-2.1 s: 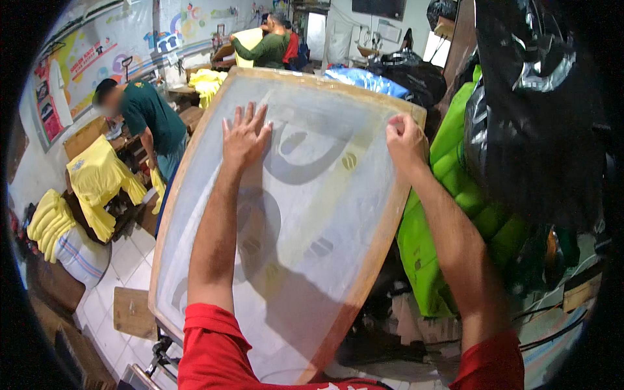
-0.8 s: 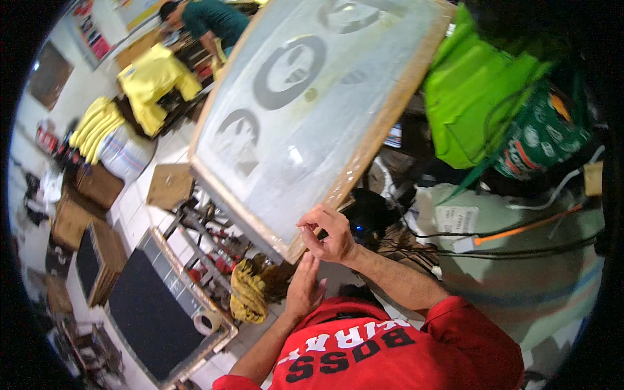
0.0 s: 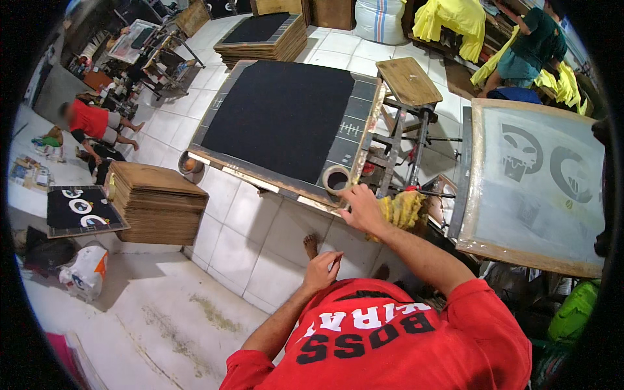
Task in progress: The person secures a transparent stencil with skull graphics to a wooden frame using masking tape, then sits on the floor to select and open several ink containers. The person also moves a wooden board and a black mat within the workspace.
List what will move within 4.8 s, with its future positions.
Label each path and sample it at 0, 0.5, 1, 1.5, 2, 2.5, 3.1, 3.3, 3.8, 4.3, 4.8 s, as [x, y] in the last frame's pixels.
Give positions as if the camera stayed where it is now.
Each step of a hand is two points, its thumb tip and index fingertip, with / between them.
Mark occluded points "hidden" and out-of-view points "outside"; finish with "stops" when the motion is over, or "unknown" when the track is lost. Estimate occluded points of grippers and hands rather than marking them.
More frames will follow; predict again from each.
roll of clear tape: [337, 179] [331, 192] [345, 168] [393, 158] [371, 132] [223, 182] [332, 177] [320, 171] [333, 176] stops
strip of clear tape: hidden hidden hidden [358, 110] [267, 62] [201, 65] [129, 82] [150, 76] [482, 207] [605, 194] hidden
left hand: [338, 261]/[342, 253] [298, 203]/[299, 195] [340, 159]/[340, 154] [348, 75]/[343, 82] [234, 37]/[231, 41] [85, 111]/[91, 110] [110, 72]/[121, 68] [130, 55]/[137, 54] [499, 163]/[489, 107] [596, 144]/[597, 138] unknown
right hand: [341, 211]/[342, 195] [331, 196]/[329, 186] [339, 168]/[342, 156] [392, 173]/[404, 132] [327, 109]/[353, 103] [131, 159]/[114, 166] [320, 191]/[316, 171] [303, 171]/[316, 144] unknown

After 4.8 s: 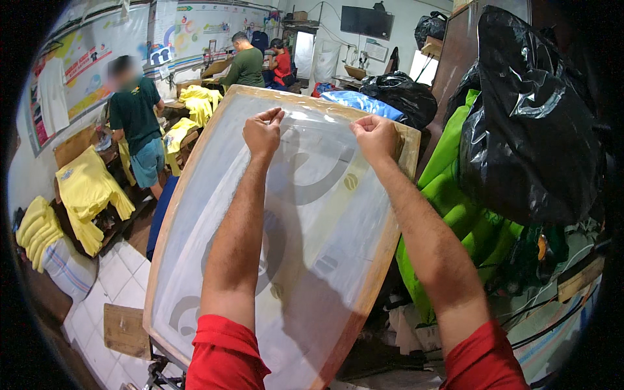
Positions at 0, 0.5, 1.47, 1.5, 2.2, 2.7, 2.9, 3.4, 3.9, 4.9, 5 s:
wooden screen frame with skull stencil: [281, 229] [281, 229] [281, 229] [281, 229] [281, 229] [281, 229] [281, 229] [281, 229] [273, 246] [272, 224] [266, 222]
strip of clear tape: [317, 125] [319, 128] [331, 132] [331, 132] hidden hidden hidden hidden hidden hidden hidden
left hand: [281, 114]/[274, 109] [284, 118]/[265, 102] [341, 154]/[306, 115] [344, 155]/[308, 115] [313, 129]/[292, 112] [391, 175]/[374, 137] [343, 158]/[338, 125] [303, 196]/[286, 161] [327, 374]/[299, 354] outside outside
right hand: [350, 125]/[358, 126] [352, 138]/[375, 126] [351, 139]/[373, 128] [351, 139]/[373, 128] [385, 128]/[399, 127] [407, 137]/[416, 134] [408, 137]/[418, 133] [400, 140]/[420, 140] [377, 163]/[409, 141] [353, 281]/[351, 275] [356, 285]/[356, 276]

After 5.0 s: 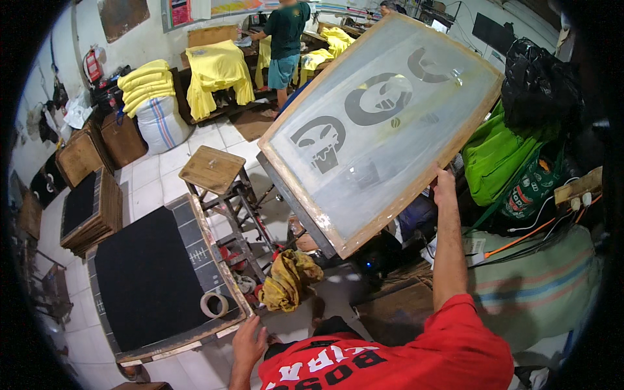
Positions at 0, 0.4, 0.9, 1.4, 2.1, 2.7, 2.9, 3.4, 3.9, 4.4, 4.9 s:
wooden screen frame with skull stencil: [383, 127] [390, 108] [389, 67] [343, 39] [337, 69] [350, 84] [330, 66] [62, 219] [80, 283] [114, 292] [129, 298]
left hand: [265, 330]/[258, 318] [264, 291]/[258, 281] [351, 131]/[326, 95] [390, 131]/[332, 58] [338, 259]/[335, 218] [318, 246]/[303, 218] [312, 206]/[283, 176] [47, 309]/[62, 260] [80, 362]/[76, 327] [107, 368]/[108, 343] [124, 365]/[129, 349]
right hand: [435, 163]/[436, 163] [435, 159]/[438, 155] [422, 170]/[432, 145] [384, 193]/[408, 165] [419, 169]/[426, 159] [424, 170]/[433, 160] [369, 205]/[396, 188] [166, 352]/[144, 309] [114, 338]/[92, 307] [176, 334]/[160, 314] [193, 314]/[194, 291]

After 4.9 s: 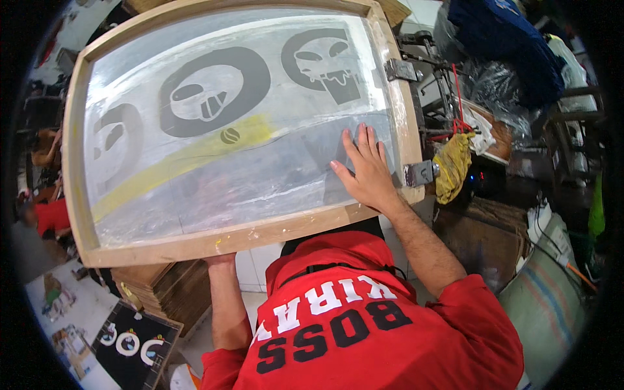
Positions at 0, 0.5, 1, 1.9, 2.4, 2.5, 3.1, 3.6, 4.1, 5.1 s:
wooden screen frame with skull stencil: [234, 127] [223, 125] [212, 128] [238, 117] [235, 122] [235, 123] [262, 121] [266, 117] stops
roll of clear tape: hidden hidden hidden hidden hidden hidden [349, 239] [256, 225] [170, 224] [185, 231]
left hand: [184, 235]/[200, 209] [187, 235]/[210, 207] [149, 252]/[155, 217] [147, 226]/[162, 210] unknown
right hand: [337, 166]/[349, 133] [314, 196]/[314, 166] [277, 248]/[251, 225] [331, 192]/[345, 180] [335, 168]/[350, 162] [343, 164]/[357, 160] [346, 257]/[351, 252] [267, 247]/[265, 236] [189, 246]/[185, 236] [203, 234]/[205, 227]

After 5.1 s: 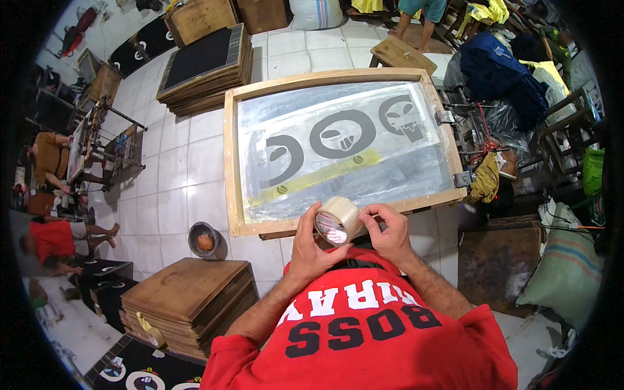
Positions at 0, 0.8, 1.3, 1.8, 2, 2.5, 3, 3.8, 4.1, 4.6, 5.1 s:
wooden screen frame with skull stencil: [343, 148] [343, 148] [343, 148] [343, 148] [343, 148] [343, 148] [343, 148] [343, 148] [340, 154] [304, 130] [517, 29]
roll of clear tape: [337, 221] [337, 229] [341, 218] [355, 237] [391, 230] [485, 251] [327, 186] [320, 217] [323, 208] [302, 210] hidden
short strip of clear tape: hidden hidden hidden hidden [338, 236] hidden hidden hidden hidden [151, 234] [300, 34]
left hand: [348, 246]/[318, 205] [344, 252]/[316, 211] [340, 238]/[323, 205] [315, 223]/[313, 228] [305, 235]/[302, 242] outside [197, 254]/[201, 253] [232, 208]/[234, 207] [235, 210]/[236, 211] [134, 233]/[146, 236] [266, 60]/[268, 63]
right hand: [366, 217]/[366, 212] [360, 226]/[357, 219] [353, 228]/[353, 218] [363, 243]/[352, 207] [379, 234]/[372, 220] [507, 294]/[512, 307] [377, 181]/[373, 164] [351, 223]/[352, 198] [352, 212]/[352, 188] [333, 228]/[352, 216] unknown

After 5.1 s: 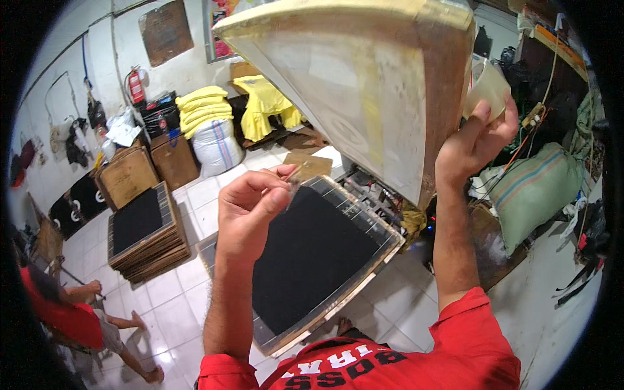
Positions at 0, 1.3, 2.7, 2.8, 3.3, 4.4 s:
wooden screen frame with skull stencil: [375, 97] [419, 67] stops
roll of clear tape: [487, 93] [353, 226] stops
short strip of clear tape: [297, 174] [412, 85] [429, 55] [428, 53] [434, 44] [425, 44]
left hand: [287, 188]/[285, 190] [399, 79]/[401, 83] [420, 70]/[422, 62] [423, 67]/[425, 59] [431, 57]/[432, 54] [434, 55]/[412, 52]
right hand: [486, 104]/[504, 94] [383, 188]/[389, 169] [447, 63]/[428, 39] [446, 63]/[429, 38] [447, 45]/[440, 28] [441, 41]/[434, 20]

